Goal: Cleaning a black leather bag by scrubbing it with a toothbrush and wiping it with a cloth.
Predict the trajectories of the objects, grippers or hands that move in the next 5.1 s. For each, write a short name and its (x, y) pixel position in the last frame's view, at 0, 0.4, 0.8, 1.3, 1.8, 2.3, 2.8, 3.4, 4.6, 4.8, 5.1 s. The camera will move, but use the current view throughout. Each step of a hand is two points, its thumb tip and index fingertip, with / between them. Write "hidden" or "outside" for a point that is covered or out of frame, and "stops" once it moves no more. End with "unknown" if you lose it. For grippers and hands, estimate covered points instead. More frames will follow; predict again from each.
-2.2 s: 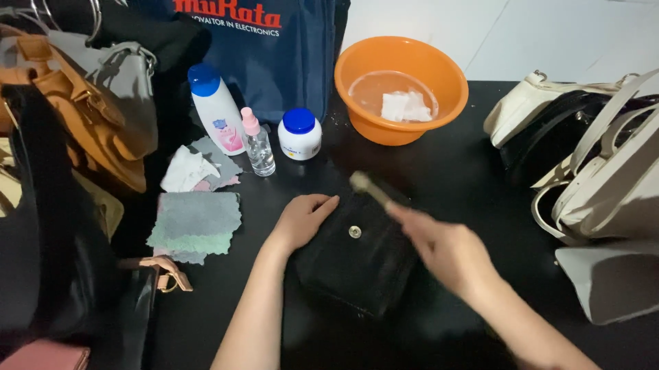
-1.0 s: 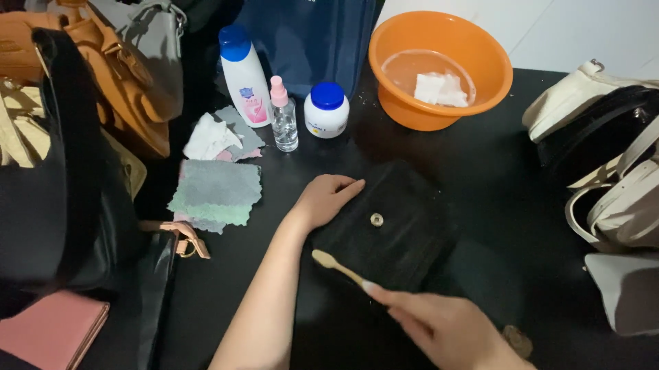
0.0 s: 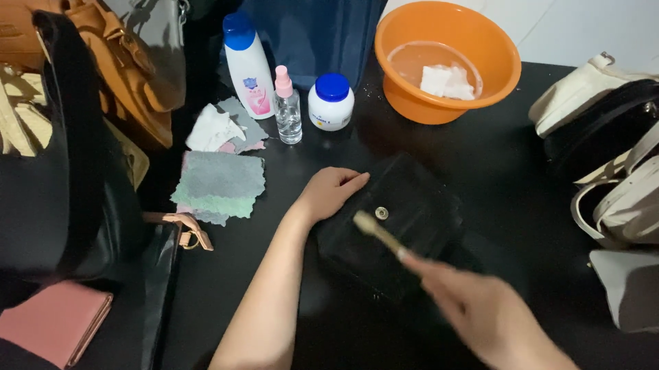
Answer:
wooden toothbrush: (394, 246) (390, 289) (451, 247) (391, 272) (422, 221) (409, 244) (377, 270) (365, 270) (401, 270) (388, 272) (415, 260)
right hand: (431, 296)/(405, 255) (434, 337)/(406, 290) (471, 301)/(455, 274) (433, 317)/(405, 271) (443, 274)/(427, 240) (437, 291)/(418, 252) (418, 306)/(395, 270) (404, 310)/(381, 277) (440, 305)/(411, 271) (429, 305)/(406, 275) (448, 293)/(429, 265)

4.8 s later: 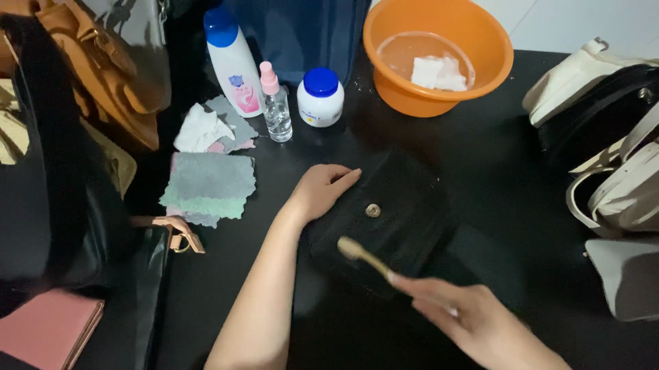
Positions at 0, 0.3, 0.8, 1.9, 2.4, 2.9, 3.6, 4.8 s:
wooden toothbrush: (383, 269) (410, 256) (457, 227) (431, 294) (432, 235) (455, 204) (428, 168) (438, 250)
left hand: (359, 170)/(360, 189) (355, 164)/(356, 185) (354, 164)/(358, 177) (355, 166)/(358, 179) (357, 168)/(360, 186) (355, 168)/(360, 182) (360, 165)/(359, 176) (354, 166)/(359, 182)
right hand: (424, 301)/(401, 272) (444, 288)/(424, 261) (473, 278)/(457, 247) (468, 325)/(434, 299) (462, 277)/(450, 241) (469, 253)/(459, 220) (448, 205)/(438, 185) (468, 283)/(451, 254)

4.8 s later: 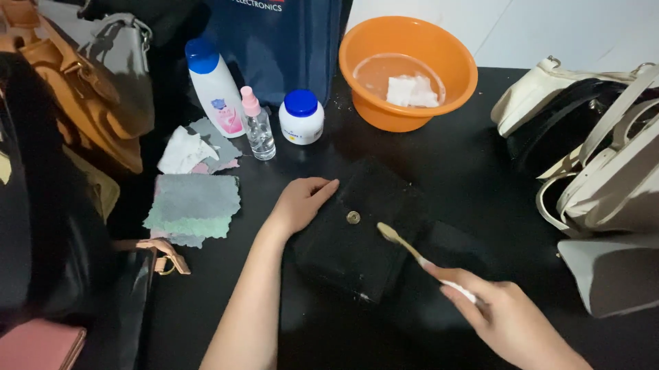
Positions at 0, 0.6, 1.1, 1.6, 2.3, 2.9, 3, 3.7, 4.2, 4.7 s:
wooden toothbrush: (420, 259) (399, 293) (434, 309) (388, 302) (355, 268) (359, 250) (391, 205) (422, 209) (411, 231) (389, 191)
right hand: (450, 289)/(433, 263) (433, 325)/(408, 297) (474, 345)/(437, 310) (427, 335)/(396, 305) (396, 293)/(368, 269) (397, 275)/(373, 248) (411, 248)/(393, 222) (440, 252)/(424, 225) (437, 266)/(416, 244) (418, 217)/(398, 198)

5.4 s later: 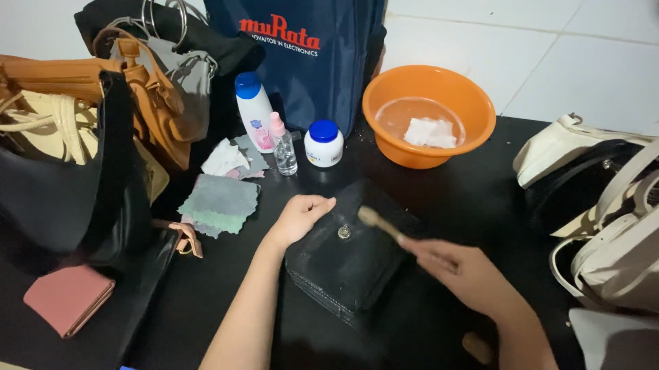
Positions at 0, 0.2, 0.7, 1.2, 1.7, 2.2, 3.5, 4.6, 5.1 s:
wooden toothbrush: (394, 233) (408, 221) (408, 224) (397, 215) (399, 210) (397, 219) (358, 242) (336, 264) (349, 275)
left hand: (335, 201)/(331, 220) (336, 200)/(323, 222) (339, 203)/(318, 221) (337, 199)/(323, 221) (339, 199)/(336, 220) (339, 201)/(320, 220) (337, 197)/(322, 216) (336, 197)/(342, 213) (337, 198)/(342, 213)
right hand: (424, 256)/(405, 235) (428, 252)/(413, 236) (430, 258)/(414, 236) (418, 250)/(404, 225) (419, 242)/(404, 222) (420, 248)/(402, 226) (381, 281)/(361, 252) (365, 296)/(343, 267) (383, 313)/(358, 270)

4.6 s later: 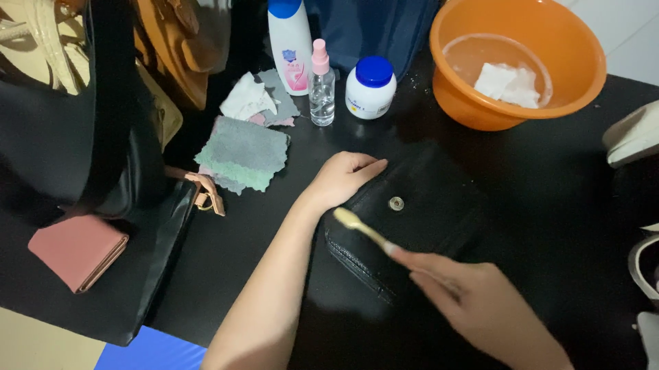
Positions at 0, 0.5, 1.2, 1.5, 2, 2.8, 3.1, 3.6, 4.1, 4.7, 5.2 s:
wooden toothbrush: (383, 243) (397, 255) (381, 245) (384, 237) (425, 243) (468, 261) (479, 263) (457, 301) (413, 278) (435, 215) (480, 200)
right hand: (417, 284)/(392, 247) (437, 304)/(407, 251) (423, 291)/(390, 247) (420, 290)/(386, 248) (450, 300)/(424, 261) (483, 314)/(464, 284) (491, 320)/(474, 278) (482, 351)/(463, 304) (451, 317)/(430, 280) (459, 253)/(448, 217) (485, 250)/(477, 215)

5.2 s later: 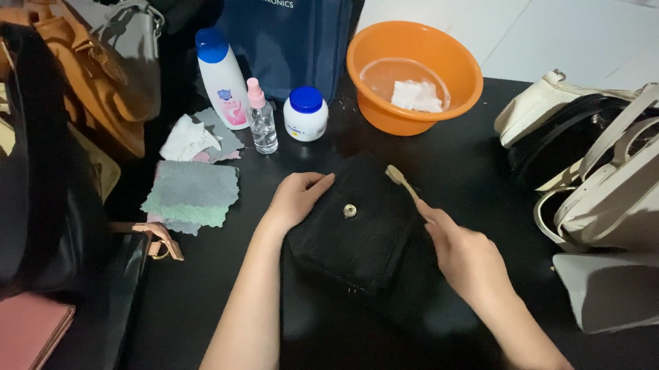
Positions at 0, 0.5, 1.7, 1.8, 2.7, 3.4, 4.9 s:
wooden toothbrush: (414, 194) (431, 222) (409, 193) (385, 207) (364, 200) (416, 224) (383, 233)
right hand: (427, 235)/(414, 207) (445, 266)/(432, 238) (425, 237)/(409, 209) (412, 237)/(397, 208) (390, 228)/(375, 200) (433, 268)/(418, 241) (409, 273)/(392, 238)

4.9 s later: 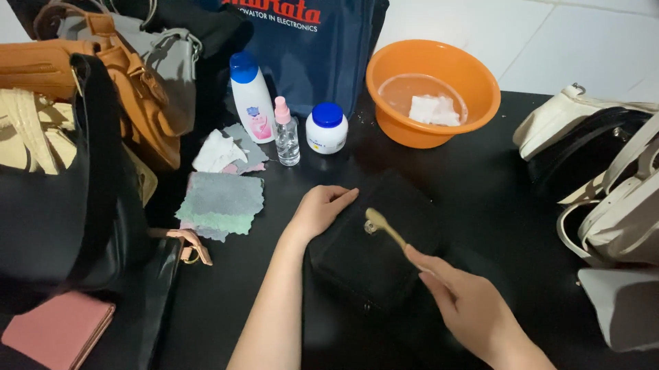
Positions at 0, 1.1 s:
wooden toothbrush: (401, 242) (424, 223)
right hand: (427, 281)/(409, 247) (440, 273)/(430, 238)

